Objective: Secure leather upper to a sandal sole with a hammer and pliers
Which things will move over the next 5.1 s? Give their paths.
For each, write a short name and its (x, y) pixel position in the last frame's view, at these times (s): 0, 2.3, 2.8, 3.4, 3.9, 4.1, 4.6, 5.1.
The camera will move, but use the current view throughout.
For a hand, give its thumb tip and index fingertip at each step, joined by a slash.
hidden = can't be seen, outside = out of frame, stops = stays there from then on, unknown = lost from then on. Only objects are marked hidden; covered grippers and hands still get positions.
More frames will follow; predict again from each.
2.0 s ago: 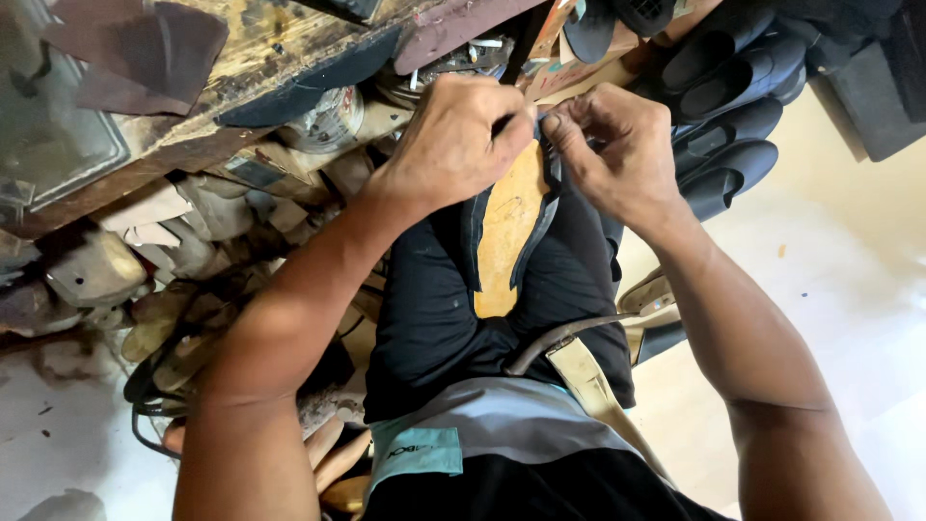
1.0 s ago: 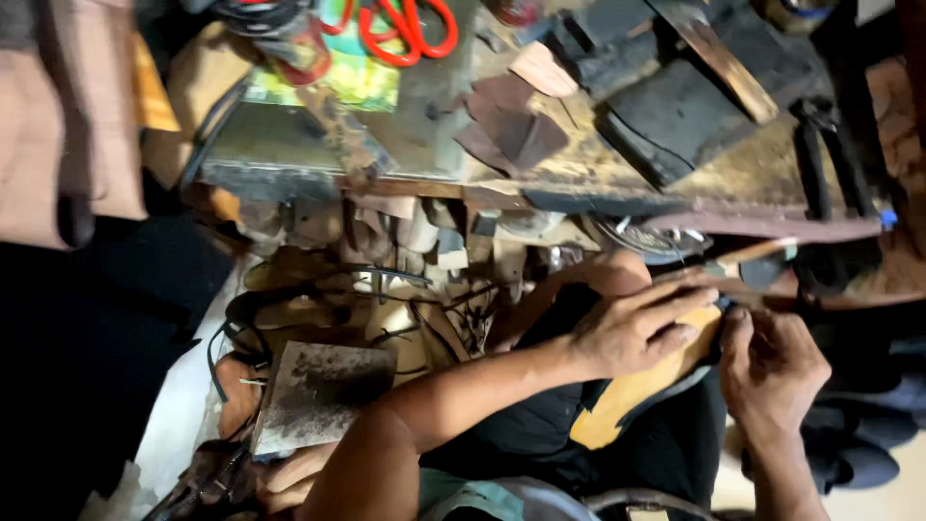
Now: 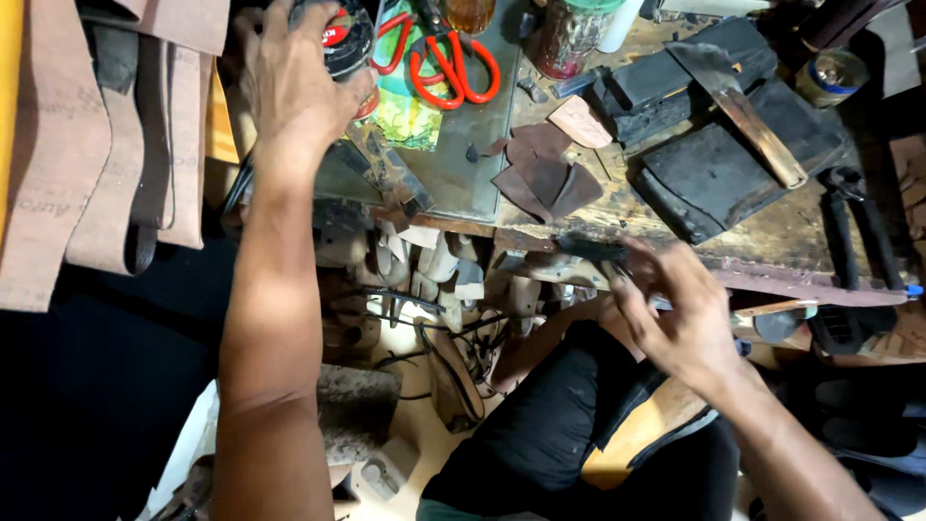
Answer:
black leather shoe on a last with tan sole: (658, 412) (658, 412) (658, 412) (652, 416) (652, 423) (607, 434) (585, 431) (583, 427)

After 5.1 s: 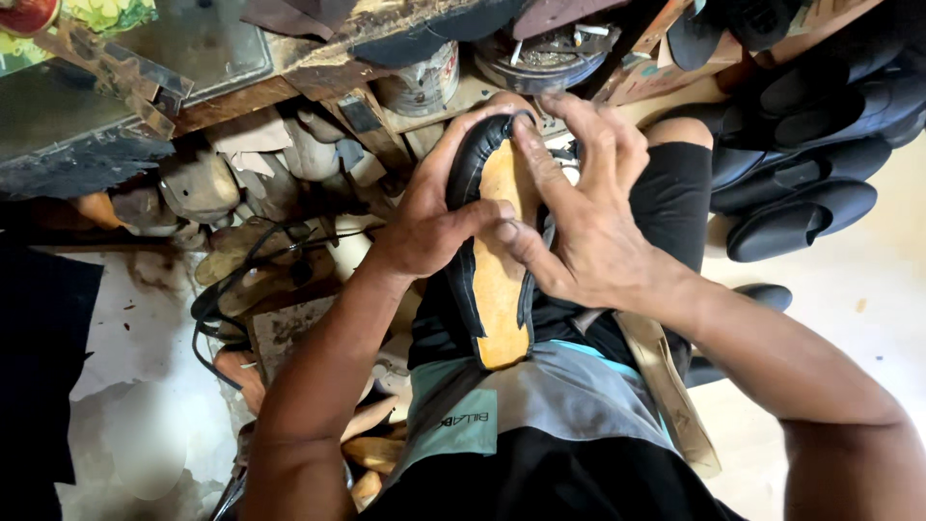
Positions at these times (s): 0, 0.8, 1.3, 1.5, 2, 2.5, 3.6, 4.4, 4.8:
left hand: (507, 201)/(514, 108) (502, 208)/(503, 115) (505, 206)/(505, 113) (478, 194)/(491, 107) (490, 198)/(494, 107) (487, 189)/(485, 104) (456, 165)/(513, 112) (445, 167)/(516, 113) (429, 159)/(514, 114)
right hand: (505, 229)/(517, 124) (536, 201)/(526, 159) (535, 206)/(510, 162) (581, 201)/(562, 162) (538, 194)/(554, 198) (529, 250)/(524, 206) (494, 268)/(522, 147) (523, 239)/(522, 119) (530, 234)/(515, 133)

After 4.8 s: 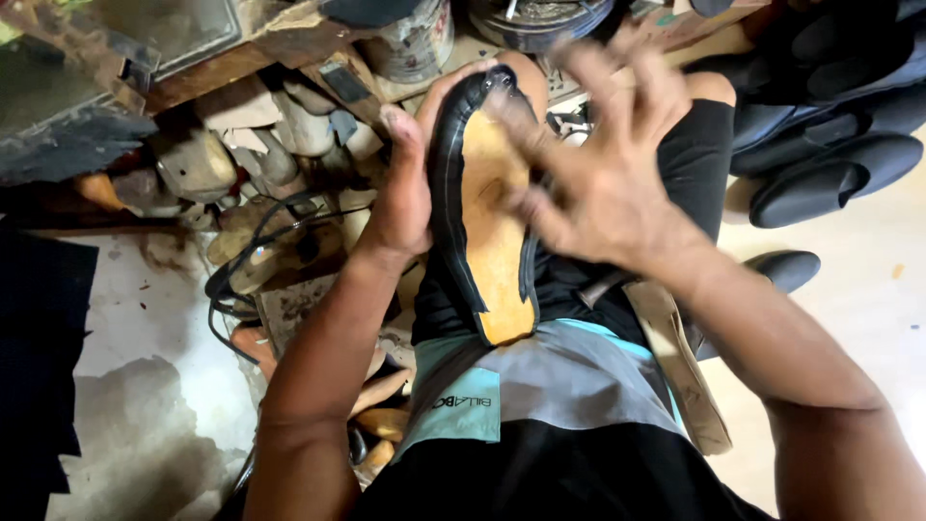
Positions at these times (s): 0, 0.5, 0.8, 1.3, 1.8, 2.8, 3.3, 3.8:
black leather shoe on a last with tan sole: (488, 205) (477, 200) (478, 199) (472, 185) (499, 205) (509, 153) (868, 280) (768, 420)
left hand: (391, 117)/(492, 64) (384, 107)/(483, 79) (408, 166)/(492, 142) (431, 106)/(447, 83) (444, 146)/(493, 120) (446, 193)/(528, 152) (559, 179)/(552, 124) (528, 186)/(515, 135)
right hand: (509, 197)/(493, 85) (475, 245)/(456, 162) (483, 277)/(462, 242) (522, 199)/(503, 164) (583, 305)/(511, 235) (619, 346)/(653, 194) (863, 374)/(889, 325) (750, 421)/(741, 439)

